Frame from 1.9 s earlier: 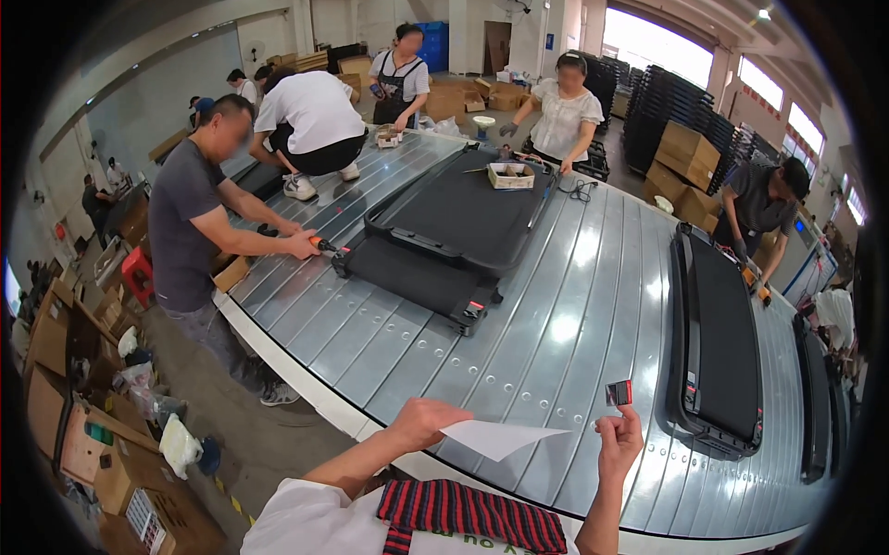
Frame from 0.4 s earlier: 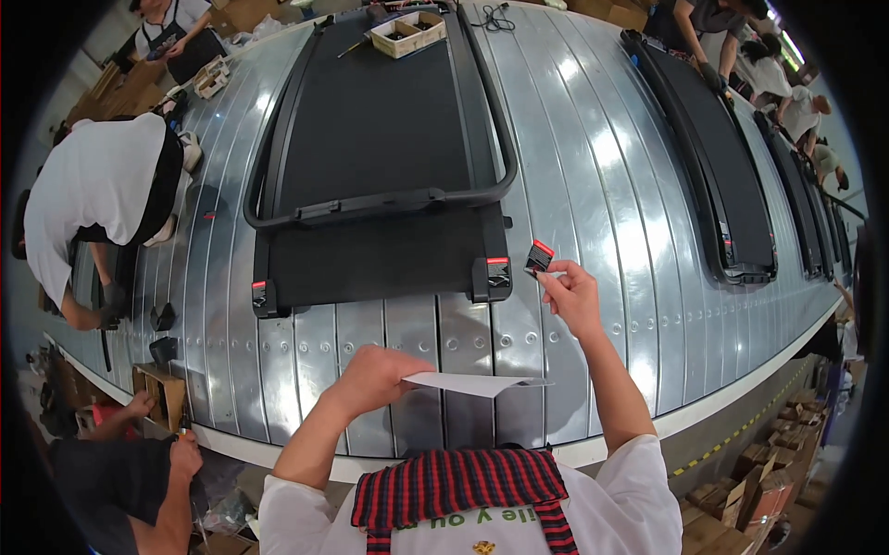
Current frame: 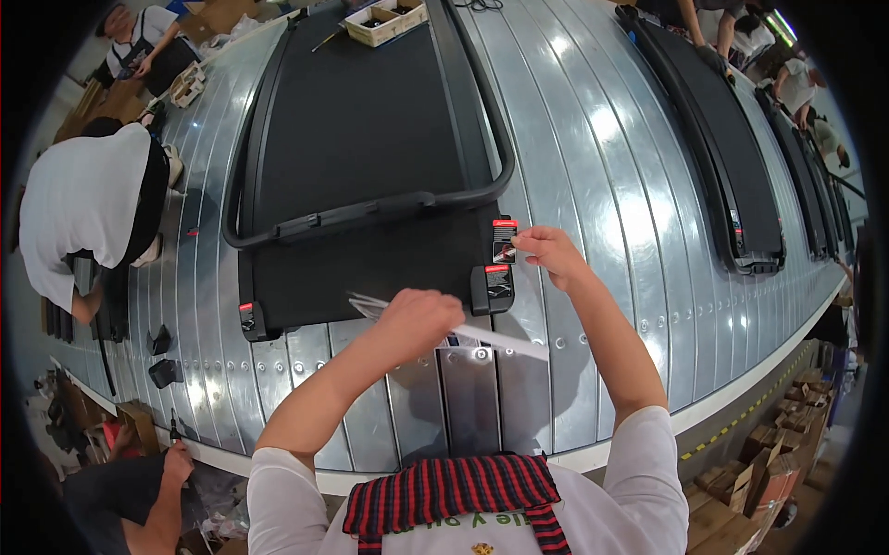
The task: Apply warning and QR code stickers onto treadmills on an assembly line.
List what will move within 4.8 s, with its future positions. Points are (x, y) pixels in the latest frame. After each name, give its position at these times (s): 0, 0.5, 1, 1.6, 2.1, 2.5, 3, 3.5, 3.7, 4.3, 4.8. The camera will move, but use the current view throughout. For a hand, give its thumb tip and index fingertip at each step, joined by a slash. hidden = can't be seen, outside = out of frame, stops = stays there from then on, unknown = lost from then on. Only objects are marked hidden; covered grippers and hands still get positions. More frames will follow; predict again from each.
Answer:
sticker sheets with warning and QR labels: (465, 333) (459, 326) (459, 327) (455, 328) (455, 328) (456, 330) (452, 328) (380, 453) (318, 412) (264, 397) (262, 443)
QR code sticker: hidden hidden hidden hidden hidden hidden hidden hidden hidden (255, 315) (268, 400)
left hand: (442, 328)/(450, 324) (454, 291)/(457, 287) (455, 290)/(459, 286) (455, 291)/(460, 286) (455, 290)/(459, 286) (457, 288)/(461, 285) (459, 292)/(461, 288) (325, 436)/(332, 430) (280, 426)/(284, 408) (245, 412)/(255, 394) (220, 424)/(228, 402)
right hand: (516, 238)/(516, 241) (498, 241)/(503, 242) (500, 238)/(503, 242) (501, 240)/(503, 241) (503, 240)/(505, 240) (504, 239)/(506, 241) (488, 234)/(523, 217) (368, 242)/(360, 192) (366, 301)/(357, 267) (324, 383)/(318, 364) (288, 450)/(290, 431)

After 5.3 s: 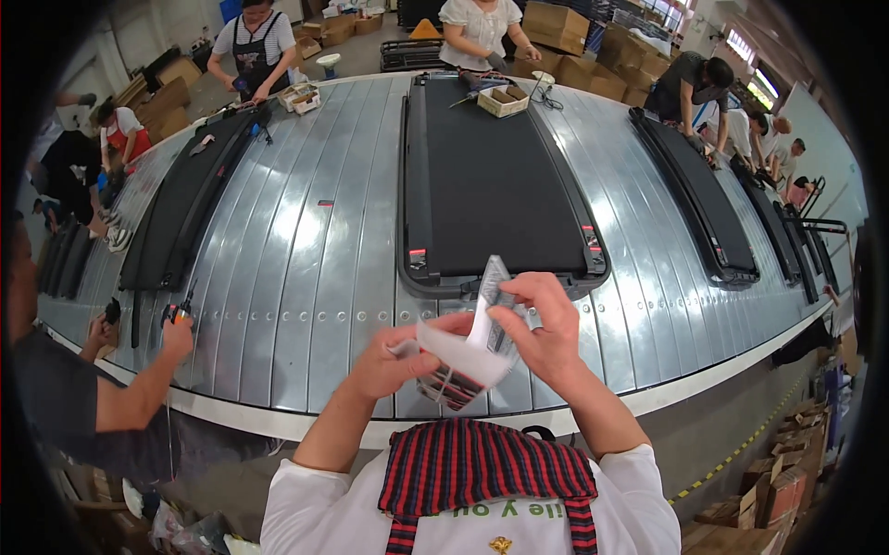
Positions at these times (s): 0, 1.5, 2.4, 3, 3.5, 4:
sticker sheets with warning and QR labels: (465, 347) (525, 407) (384, 321) (372, 297) (359, 335) (382, 307)
QR code sticker: (495, 275) (525, 336) (474, 272) (367, 300) (424, 267) (429, 248)
left hand: (441, 362)/(455, 343) (492, 429)/(499, 425) (345, 296)/(353, 288) (380, 300)/(378, 302) (357, 309)/(359, 314) (393, 276)/(394, 274)
right hand: (498, 311)/(509, 289) (541, 376)/(541, 349) (474, 274)/(470, 278) (370, 302)/(359, 292) (430, 265)/(434, 268) (436, 245)/(438, 250)

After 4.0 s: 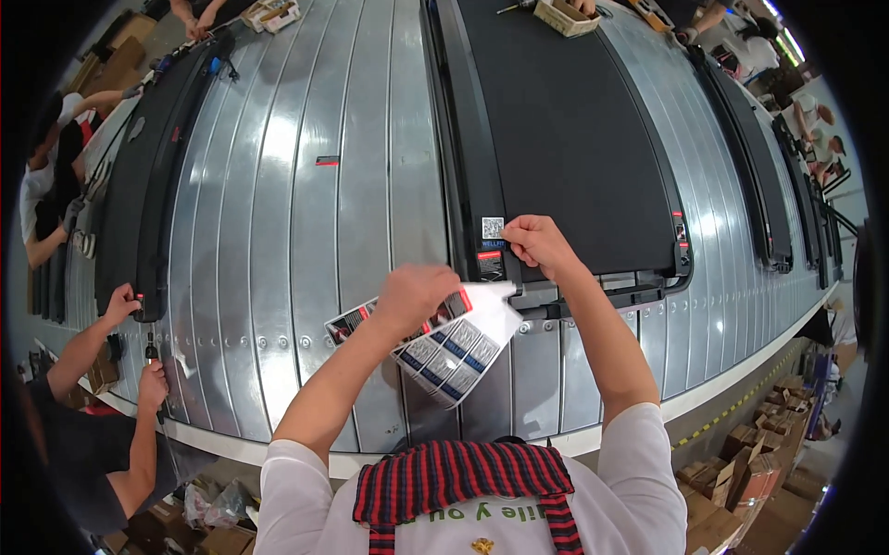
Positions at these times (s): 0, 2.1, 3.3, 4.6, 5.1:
sticker sheets with warning and QR labels: (442, 340) (408, 293) (428, 331) (421, 392) (366, 400)
left hand: (452, 292)/(453, 287) (459, 283)/(460, 280) (385, 300)/(393, 289) (381, 395)/(393, 379) (335, 412)/(336, 401)
right hand: (505, 232)/(509, 239) (499, 232)/(502, 237) (486, 246)/(460, 249) (470, 419)/(462, 409) (449, 404)/(447, 400)

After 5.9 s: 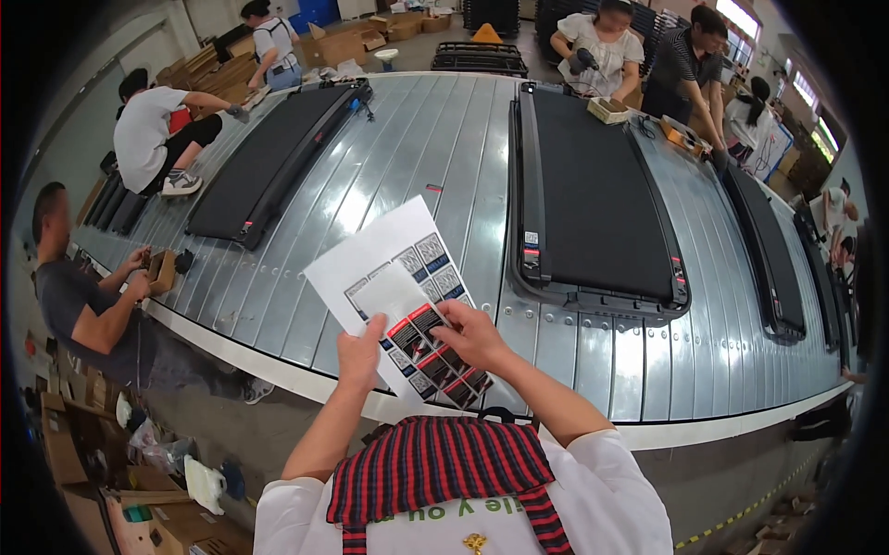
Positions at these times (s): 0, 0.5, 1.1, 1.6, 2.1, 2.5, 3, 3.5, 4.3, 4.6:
sticker sheets with warning and QR labels: (403, 308) (407, 295) (410, 272) (394, 273) (383, 274) (370, 279) (367, 289) (364, 290) (320, 278) (335, 292)
red and black warning sticker: hidden (431, 302) (403, 315) (391, 325) (373, 330) (384, 293) (369, 297) (369, 297) (343, 303) (354, 302)
left hand: (382, 317)/(380, 307) (389, 296)/(392, 289) (398, 295)/(399, 297) (382, 295)/(388, 295) (365, 304)/(371, 300) (351, 293)/(364, 294) (355, 305)/(359, 305) (351, 303)/(357, 303) (304, 285)/(310, 283) (310, 288)/(318, 290)
right hand: (433, 328)/(433, 312) (437, 299)/(441, 289) (399, 322)/(405, 319) (395, 321)/(400, 323) (380, 327)/(383, 332) (379, 324)/(380, 325) (367, 319)/(365, 327) (351, 327)/(363, 324) (361, 300)/(362, 304) (369, 295)/(371, 299)

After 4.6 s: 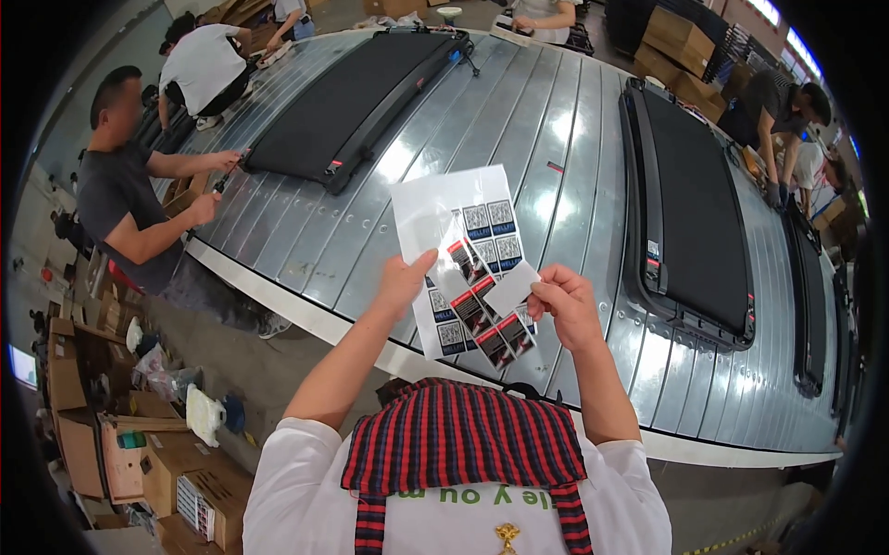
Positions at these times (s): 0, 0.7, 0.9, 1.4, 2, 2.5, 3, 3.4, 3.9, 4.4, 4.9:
sticker sheets with warning and QR labels: (461, 264) (455, 308) (455, 308) (455, 308) (455, 308) (455, 308) (455, 308) (455, 308) (455, 308) (447, 308) (444, 299)
red and black warning sticker: (513, 287) (465, 305) (459, 309) (444, 309) (441, 310) (437, 281) (433, 281) (383, 324) (496, 268) (483, 291) (480, 285)
left hand: (433, 254)/(435, 256) (458, 287)/(458, 278) (463, 298)/(459, 302) (447, 300)/(439, 305) (441, 304)/(434, 306) (423, 296)/(415, 300) (407, 331)/(418, 256) (391, 342)/(410, 237) (395, 304)/(388, 273) (421, 305)/(413, 305) (425, 285)/(431, 289)
right hand: (535, 284)/(535, 288) (483, 300)/(485, 304) (478, 300)/(476, 297) (482, 298)/(480, 293) (459, 302)/(460, 300) (452, 289)/(451, 276) (443, 288)/(436, 284) (395, 319)/(389, 316) (487, 305)/(494, 289) (460, 330)/(484, 295) (458, 323)/(481, 293)

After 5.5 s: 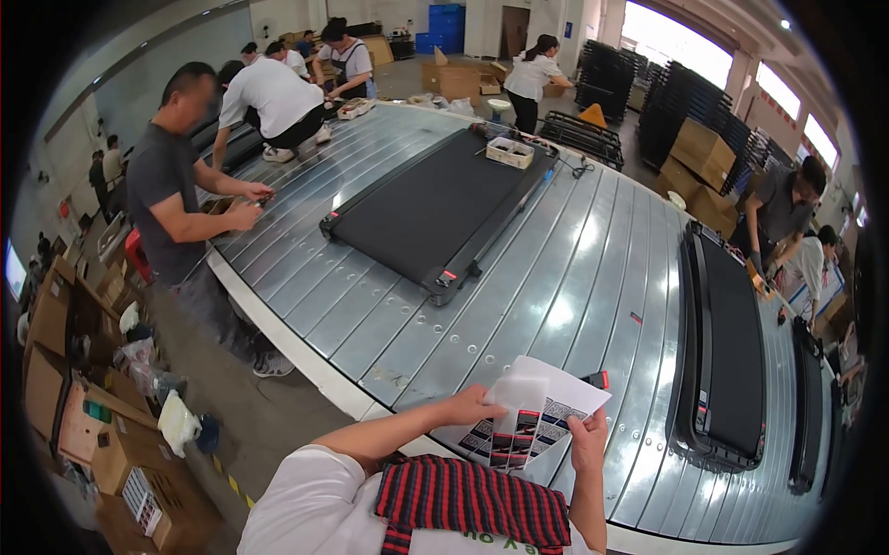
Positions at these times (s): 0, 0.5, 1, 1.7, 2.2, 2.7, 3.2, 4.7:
sticker sheets with warning and QR labels: (525, 416) (435, 377) (349, 336) (376, 310) (405, 284) (407, 290) (409, 290) (362, 245)
red and black warning sticker: (596, 380) (554, 336) (395, 285) (469, 287) (467, 278) (467, 281) (467, 281) (433, 235)
left hand: (503, 412)/(506, 407) (432, 360)/(435, 359) (366, 334)/(374, 333) (380, 302)/(385, 303) (415, 280)/(419, 281) (420, 282)/(425, 285) (425, 283)/(430, 285) (353, 232)/(362, 238)
right hand: (571, 419)/(591, 395) (499, 379)/(529, 356) (379, 324)/(394, 282) (473, 288)/(472, 292) (471, 279)/(471, 283) (472, 281)/(473, 286) (472, 282)/(472, 286) (406, 257)/(415, 258)

